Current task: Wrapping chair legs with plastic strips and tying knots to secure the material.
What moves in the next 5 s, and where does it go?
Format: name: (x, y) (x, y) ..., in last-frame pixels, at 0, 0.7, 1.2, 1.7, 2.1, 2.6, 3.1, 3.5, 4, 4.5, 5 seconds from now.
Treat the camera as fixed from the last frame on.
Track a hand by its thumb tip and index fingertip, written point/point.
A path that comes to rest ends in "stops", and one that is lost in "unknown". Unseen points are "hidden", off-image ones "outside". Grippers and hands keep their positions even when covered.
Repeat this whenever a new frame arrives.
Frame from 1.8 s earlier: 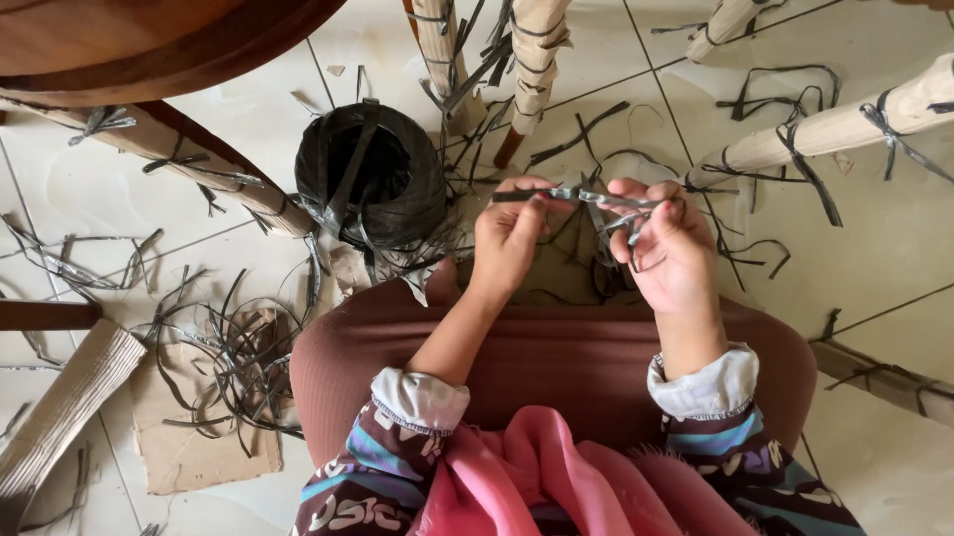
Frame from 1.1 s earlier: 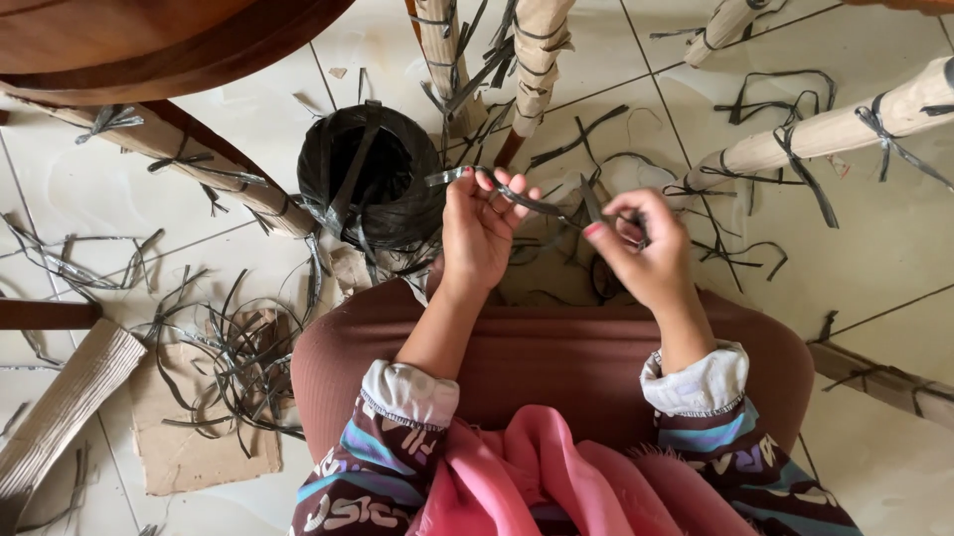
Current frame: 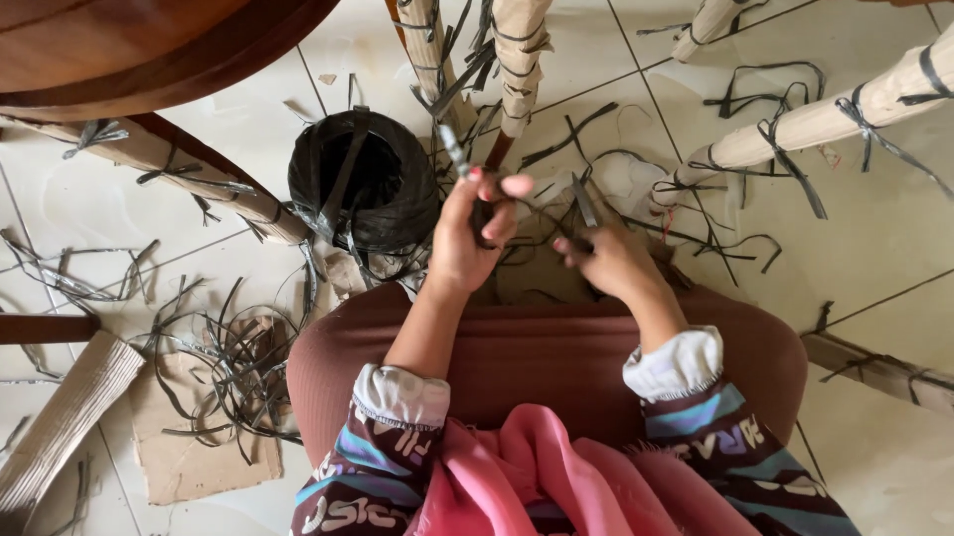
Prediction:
bunch of black plastic strips: (529, 205) (601, 223) (604, 239) (597, 235) (597, 226) (599, 220) (599, 223) (598, 222) (615, 218) (614, 218) (560, 264)
left hand: (474, 168)/(482, 196) (581, 241)/(559, 270) (582, 233)/(592, 225) (586, 241)/(583, 226) (585, 231)/(584, 222) (578, 218)/(580, 219) (578, 219)/(578, 217) (580, 218)/(578, 217) (562, 205)/(566, 208) (579, 212)/(577, 212) (455, 167)/(482, 169)
right hand: (556, 244)/(569, 258) (593, 221)/(604, 209) (585, 232)/(590, 225) (585, 230)/(590, 218) (580, 226)/(593, 216) (594, 221)/(602, 218) (579, 233)/(592, 222) (588, 226)/(593, 218) (597, 212)/(603, 211) (597, 210)/(600, 208) (582, 291)/(588, 291)

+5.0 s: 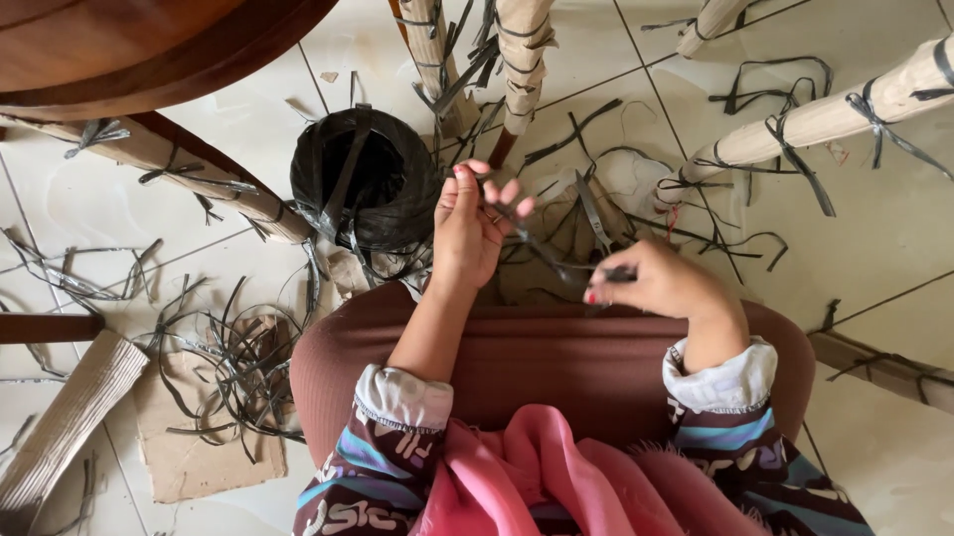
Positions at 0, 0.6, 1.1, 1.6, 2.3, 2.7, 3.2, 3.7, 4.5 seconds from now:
bunch of black plastic strips: (563, 265) (597, 204) (515, 300) (598, 214) (635, 240) (623, 242) (641, 242) (650, 269) (647, 270)
left hand: (457, 168)/(485, 169) (519, 193)/(541, 206) (501, 269)/(589, 331) (574, 217)/(564, 202) (607, 257)/(612, 233) (604, 251)/(605, 236) (597, 240)/(598, 228) (591, 236)/(594, 227) (587, 233)/(587, 222)
right hand: (585, 292)/(592, 292) (654, 243)/(645, 252) (601, 198)/(618, 209) (604, 203)/(595, 221) (620, 233)/(605, 226) (614, 237)/(591, 233) (625, 219)/(617, 213) (609, 234)/(613, 229) (607, 232)/(611, 230)

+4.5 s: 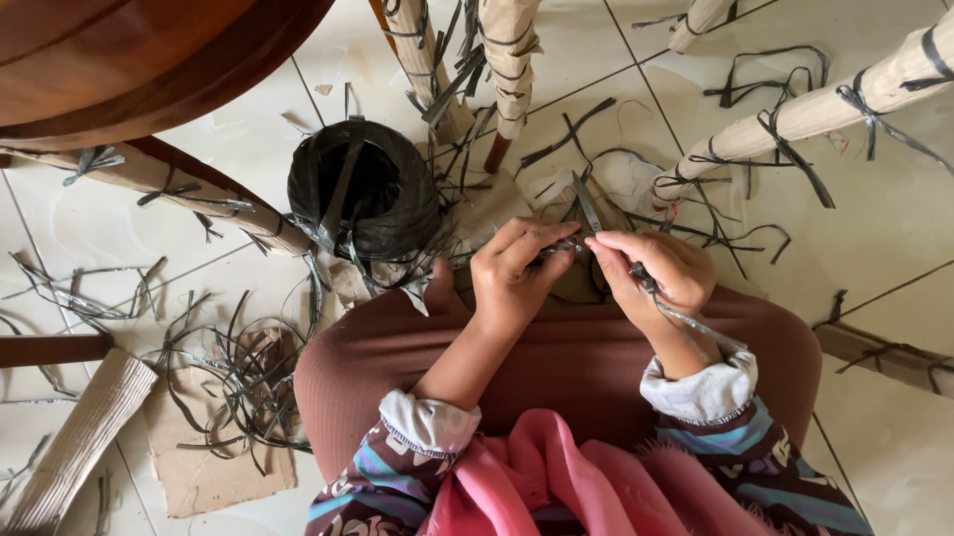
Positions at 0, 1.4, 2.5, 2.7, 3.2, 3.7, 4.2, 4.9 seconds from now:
bunch of black plastic strips: (635, 270) (626, 255) (633, 251) stops
left hand: (575, 234)/(574, 223) (602, 261)/(599, 237) (599, 257)/(591, 237) (593, 257)/(586, 221) (591, 255)/(583, 211) (599, 258)/(597, 246) (590, 250)/(587, 247) (585, 250)/(581, 250)
right hand: (593, 233)/(596, 231) (589, 242)/(589, 242) (602, 249)/(604, 248) (603, 250)/(604, 249) (603, 251)/(607, 250) (606, 250)/(607, 250) (609, 255)/(602, 237) (597, 249)/(595, 241)

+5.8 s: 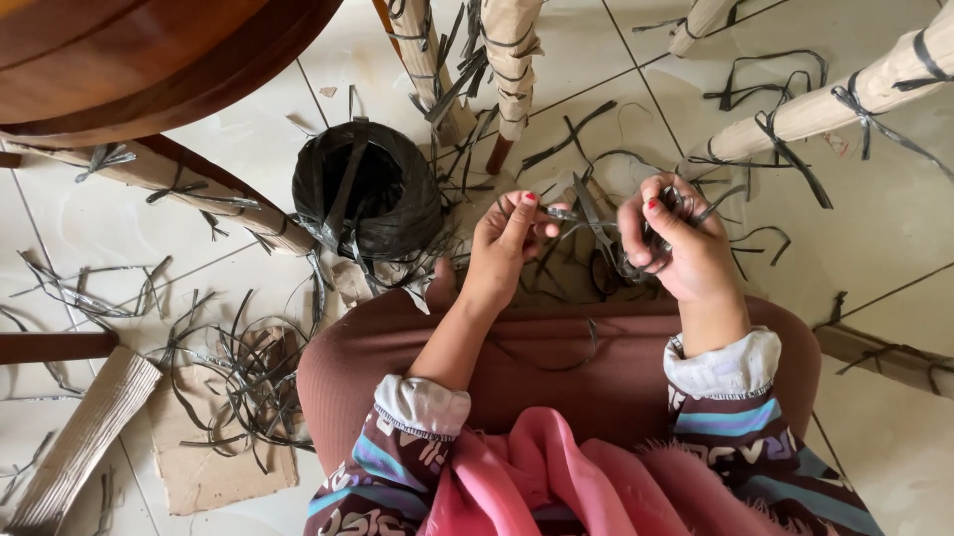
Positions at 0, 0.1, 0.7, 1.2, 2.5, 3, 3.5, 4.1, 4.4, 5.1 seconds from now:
bunch of black plastic strips: (641, 226) (638, 226) (642, 211) (645, 209) (709, 227) (583, 226) (570, 245) (597, 226) (599, 229) (587, 225)
left hand: (530, 194)/(541, 203) (526, 194)/(537, 202) (494, 192)/(506, 193) (589, 248)/(578, 241) (539, 253)/(529, 270) (551, 203)/(579, 202) (494, 179)/(529, 152) (581, 244)/(576, 206) (577, 263)/(571, 212) (568, 218)/(562, 209)
right hand: (645, 203)/(649, 200) (644, 202)/(647, 198) (625, 205)/(630, 202) (682, 179)/(664, 180) (785, 210)/(659, 221) (548, 232)/(538, 221) (551, 251)/(553, 256) (566, 232)/(567, 223) (564, 229)/(572, 229) (575, 240)/(578, 233)

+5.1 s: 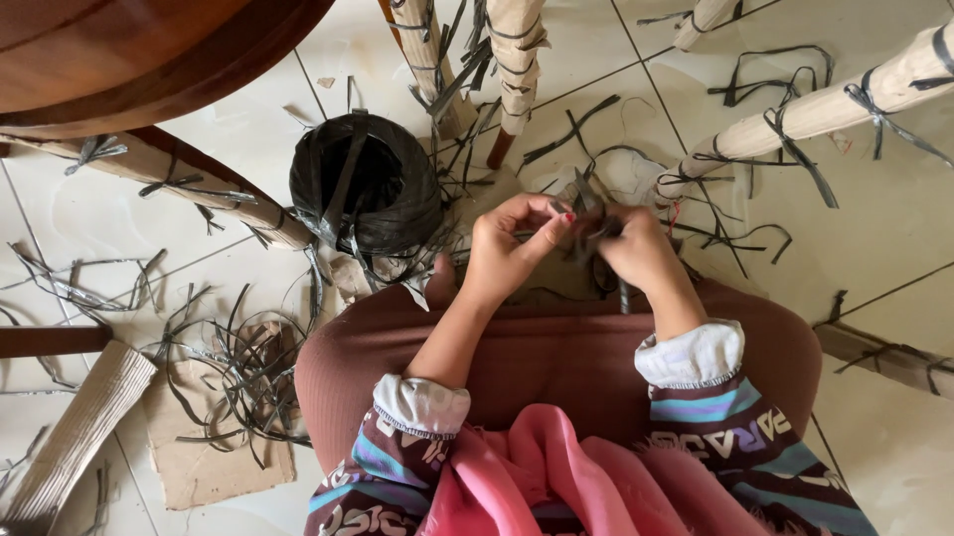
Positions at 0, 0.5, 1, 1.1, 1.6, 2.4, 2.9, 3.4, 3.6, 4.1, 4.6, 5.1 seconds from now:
bunch of black plastic strips: (592, 223) (651, 277) (334, 381) (272, 400) (182, 449) hidden hidden hidden hidden hidden hidden hidden
left hand: (573, 217)/(567, 207) (571, 280)/(578, 264) (365, 421)/(366, 397) (304, 430)/(301, 406) (237, 482)/(225, 473) outside outside outside outside (214, 500)/(164, 492) (218, 504)/(175, 488) (191, 475)/(160, 466)
right hand: (578, 238)/(581, 231) (652, 214)/(641, 253) (291, 377)/(315, 392) (229, 404)/(250, 408) (228, 450)/(202, 385) outside/(331, 515) outside (297, 491)/(282, 463) (297, 474)/(297, 447) (278, 475)/(275, 459) (219, 367)/(221, 368) (240, 382)/(248, 377)

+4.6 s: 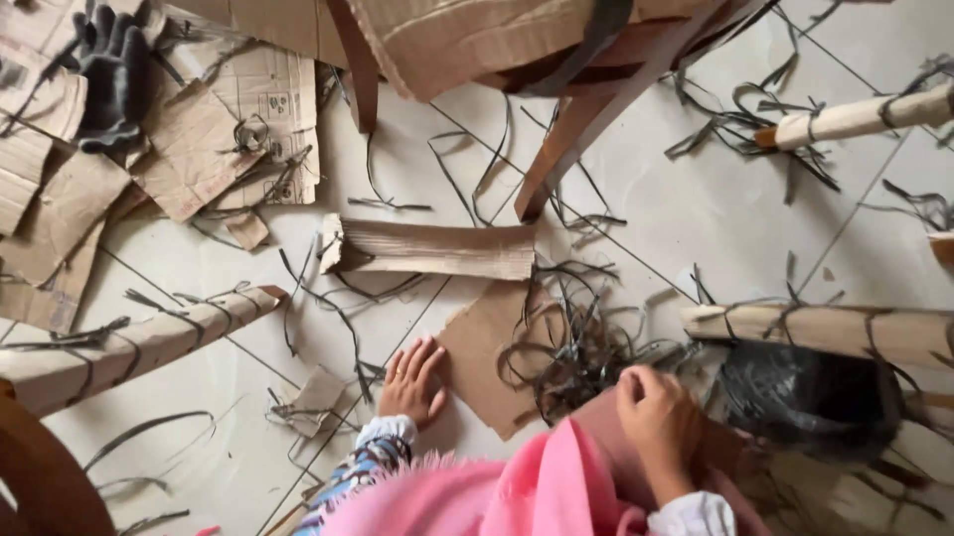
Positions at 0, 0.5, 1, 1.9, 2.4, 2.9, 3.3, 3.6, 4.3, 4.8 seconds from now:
long corrugated cardboard strip: (428, 249) (428, 249) (428, 249) (428, 249) (428, 249) (422, 281) (425, 283) (425, 294) (374, 287) (374, 446)
wooden chair partly wrapped in cardboard: (537, 52) (537, 52) (537, 52) (540, 15) (548, 57) (551, 98) (584, 119) (588, 140) (584, 211) (597, 230)
left hand: (445, 390)/(441, 348) (457, 353)/(451, 324) (475, 351)/(459, 315) (471, 350)/(459, 316) (471, 349)/(455, 314) (477, 349)/(455, 305) (477, 346)/(459, 313) (472, 344)/(463, 323) (455, 346)/(459, 339) (424, 491)/(431, 477)
right hand: (631, 380)/(627, 379) (600, 383)/(602, 383) (598, 192)/(615, 158) (585, 157)/(586, 123) (588, 215)/(588, 226) (567, 244)/(577, 232) (588, 292)/(598, 318) (598, 319)/(611, 349) (587, 403)/(607, 424) (599, 435)/(611, 394)

